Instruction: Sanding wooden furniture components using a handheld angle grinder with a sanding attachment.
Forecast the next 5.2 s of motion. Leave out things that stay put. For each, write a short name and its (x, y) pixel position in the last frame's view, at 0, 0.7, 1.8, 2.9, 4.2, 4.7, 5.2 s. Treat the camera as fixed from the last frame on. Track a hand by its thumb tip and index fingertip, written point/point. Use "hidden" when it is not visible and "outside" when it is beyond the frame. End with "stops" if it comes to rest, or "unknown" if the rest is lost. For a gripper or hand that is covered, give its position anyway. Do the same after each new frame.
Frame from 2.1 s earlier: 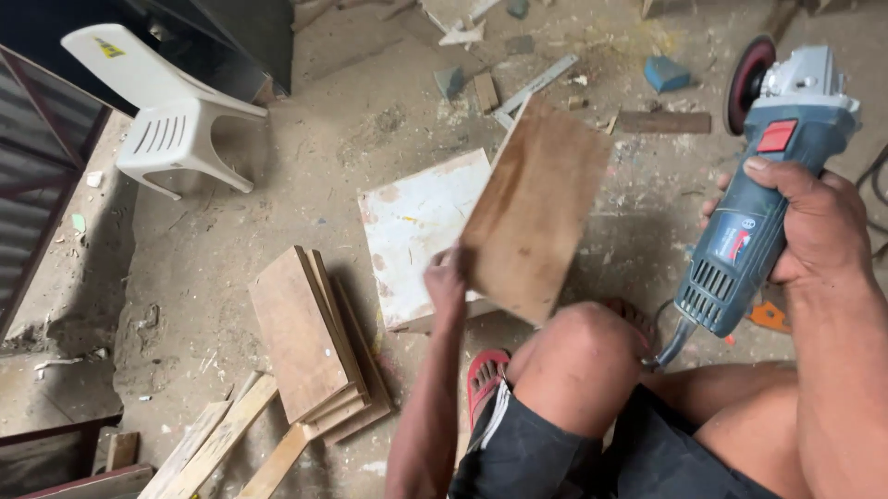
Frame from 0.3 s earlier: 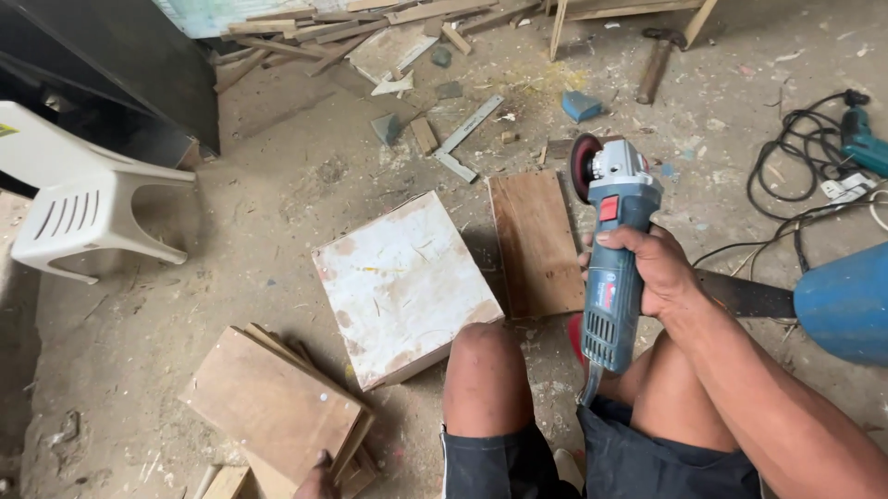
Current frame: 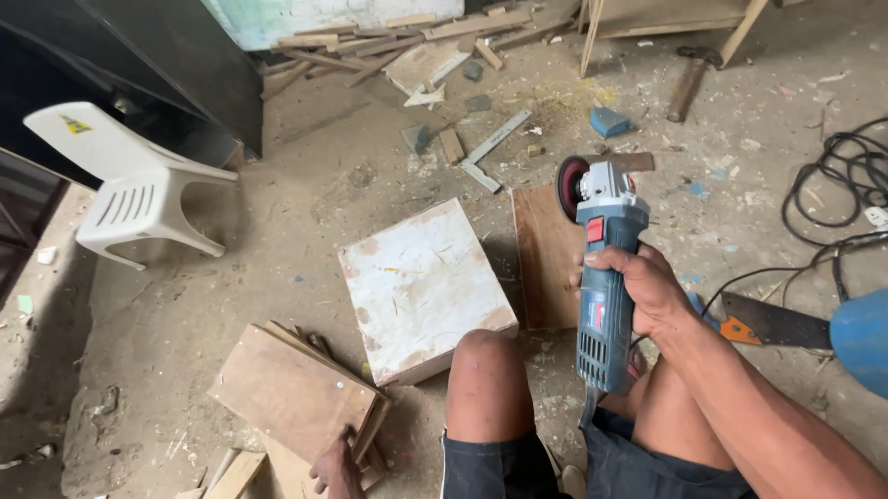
blue angle grinder with sanding disc: (608, 270) (601, 271) (554, 285) (380, 368) (413, 319) (461, 228) (410, 329)
brown plywood panel with pale frame: (294, 395) (281, 394) (383, 273) (368, 285) (383, 285) (369, 295) (379, 277)
left hand: (347, 428)/(325, 469) (326, 431)/(335, 438) (344, 352)/(304, 336) (363, 352)/(339, 341) (367, 350)/(349, 349) stops
right hand: (598, 260)/(588, 251) (592, 262)/(583, 255) (540, 279)/(536, 268) (357, 402)/(374, 345) (377, 348)/(402, 300) (434, 255)/(461, 228) (383, 357)/(399, 309)

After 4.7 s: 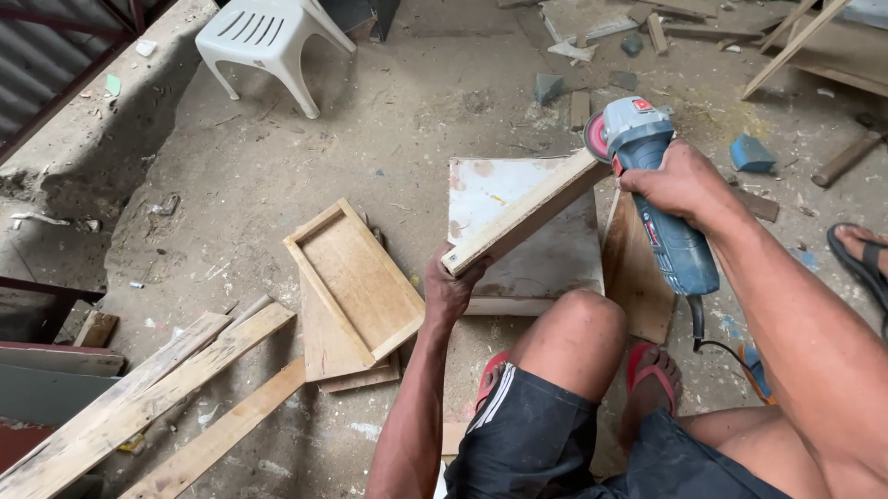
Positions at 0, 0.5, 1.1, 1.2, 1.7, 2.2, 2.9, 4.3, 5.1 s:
blue angle grinder with sanding disc: (655, 187) (575, 256) (532, 291) (542, 280) (653, 206) (544, 277) (679, 176) (633, 196) (668, 176)
brown plywood panel with pale frame: (538, 208) (559, 195) (556, 196) (555, 192) (551, 197) (558, 188) (542, 200) stops
right hand: (615, 201)/(646, 189) (542, 269)/(565, 234) (500, 303)/(528, 256) (509, 296)/(537, 251) (624, 208)/(640, 194) (516, 295)/(543, 255) (651, 181)/(667, 167) (599, 201)/(623, 181) (628, 183)/(656, 168)

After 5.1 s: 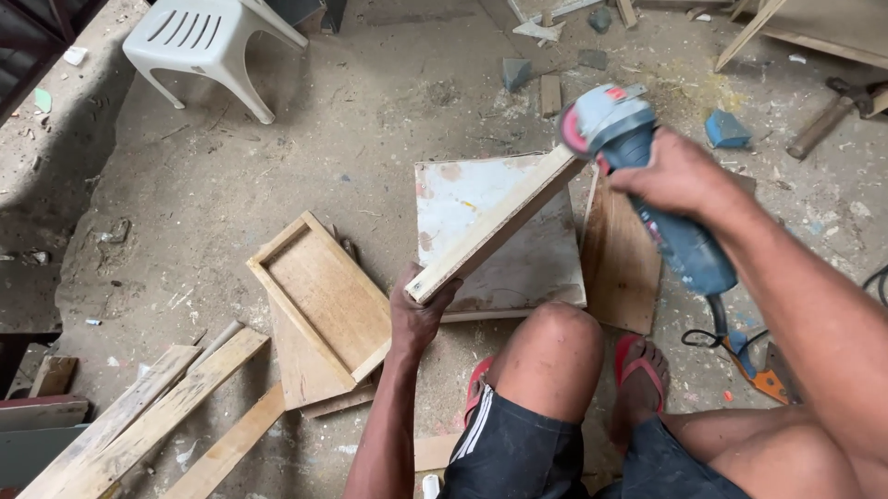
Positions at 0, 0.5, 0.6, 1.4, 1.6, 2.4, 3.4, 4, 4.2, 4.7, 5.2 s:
blue angle grinder with sanding disc: (649, 183) (701, 142) (697, 139) (605, 215) (569, 247) (677, 157) (583, 279) (716, 181) (733, 234) (733, 261) (670, 287)
brown plywood panel with pale frame: (516, 205) (518, 205) (519, 201) (511, 208) (516, 208) (515, 210) (532, 202) (523, 203) (492, 210) (492, 234) (536, 191)
left hand: (464, 283)/(438, 281) (460, 285)/(440, 274) (460, 284)/(440, 276) (467, 282)/(436, 285) (468, 285)/(438, 287) (460, 293)/(442, 272) (474, 285)/(449, 280) (458, 283)/(444, 266) (432, 255)/(422, 259) (464, 342)/(466, 291) (482, 293)/(469, 266)
right hand: (606, 194)/(635, 173) (673, 132)/(688, 140) (670, 136)/(687, 135) (570, 221)/(597, 191) (540, 254)/(556, 221) (643, 159)/(658, 155) (546, 293)/(569, 250) (691, 166)/(699, 164) (707, 228)/(711, 214) (711, 254)/(708, 233) (640, 317)/(638, 259)

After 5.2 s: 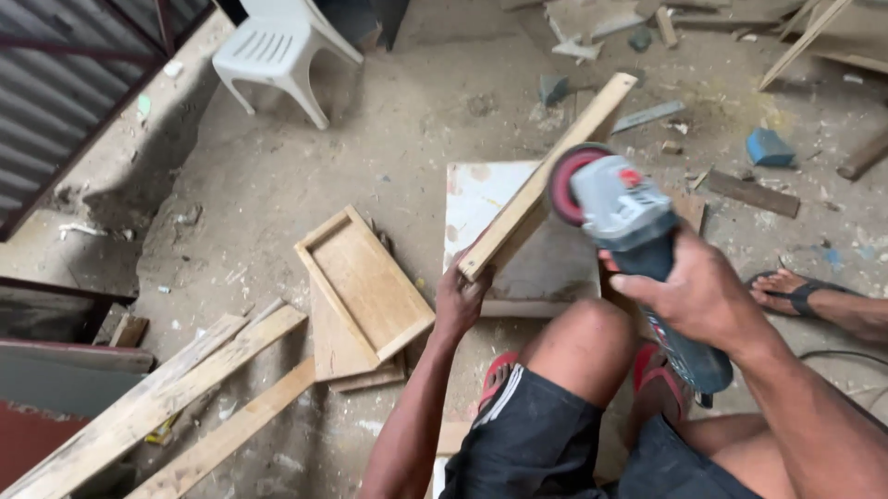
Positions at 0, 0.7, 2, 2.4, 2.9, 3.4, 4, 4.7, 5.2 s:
blue angle grinder with sanding disc: (649, 263) (556, 288) (632, 211) (607, 227) (547, 284) (629, 201) (565, 257) (656, 177) (700, 119)
right hand: (619, 288)/(624, 239) (523, 298)/(555, 256) (589, 221)/(620, 199) (567, 236)/(595, 213) (509, 296)/(543, 253) (594, 202)/(619, 186) (527, 267)/(556, 238) (625, 177)/(645, 168) (671, 117)/(686, 116)

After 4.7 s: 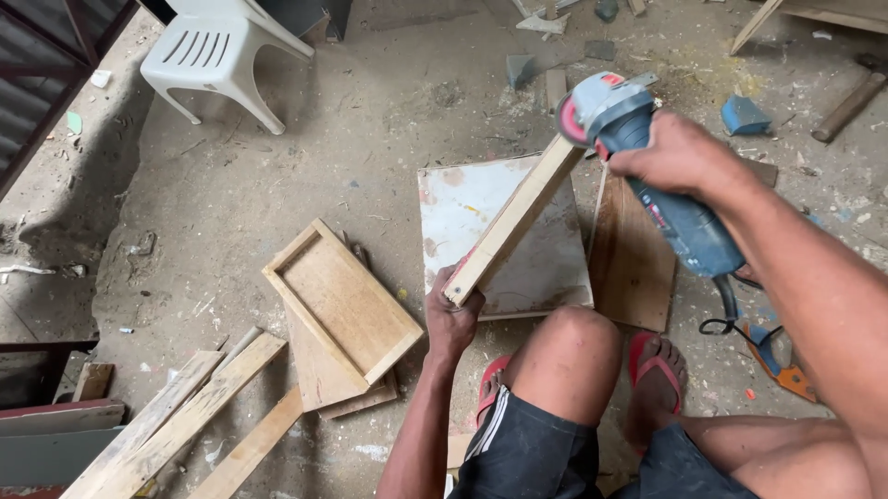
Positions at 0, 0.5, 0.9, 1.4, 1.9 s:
blue angle grinder with sanding disc: (649, 173) (693, 102) (682, 106) (628, 175) (625, 179)
brown plywood panel with pale frame: (531, 197) (534, 187) (539, 180) (528, 188) (529, 188)
right hand: (615, 176)/(636, 162) (660, 101)/(677, 99) (653, 102)/(672, 104) (591, 184)/(610, 165) (585, 183)/(603, 166)

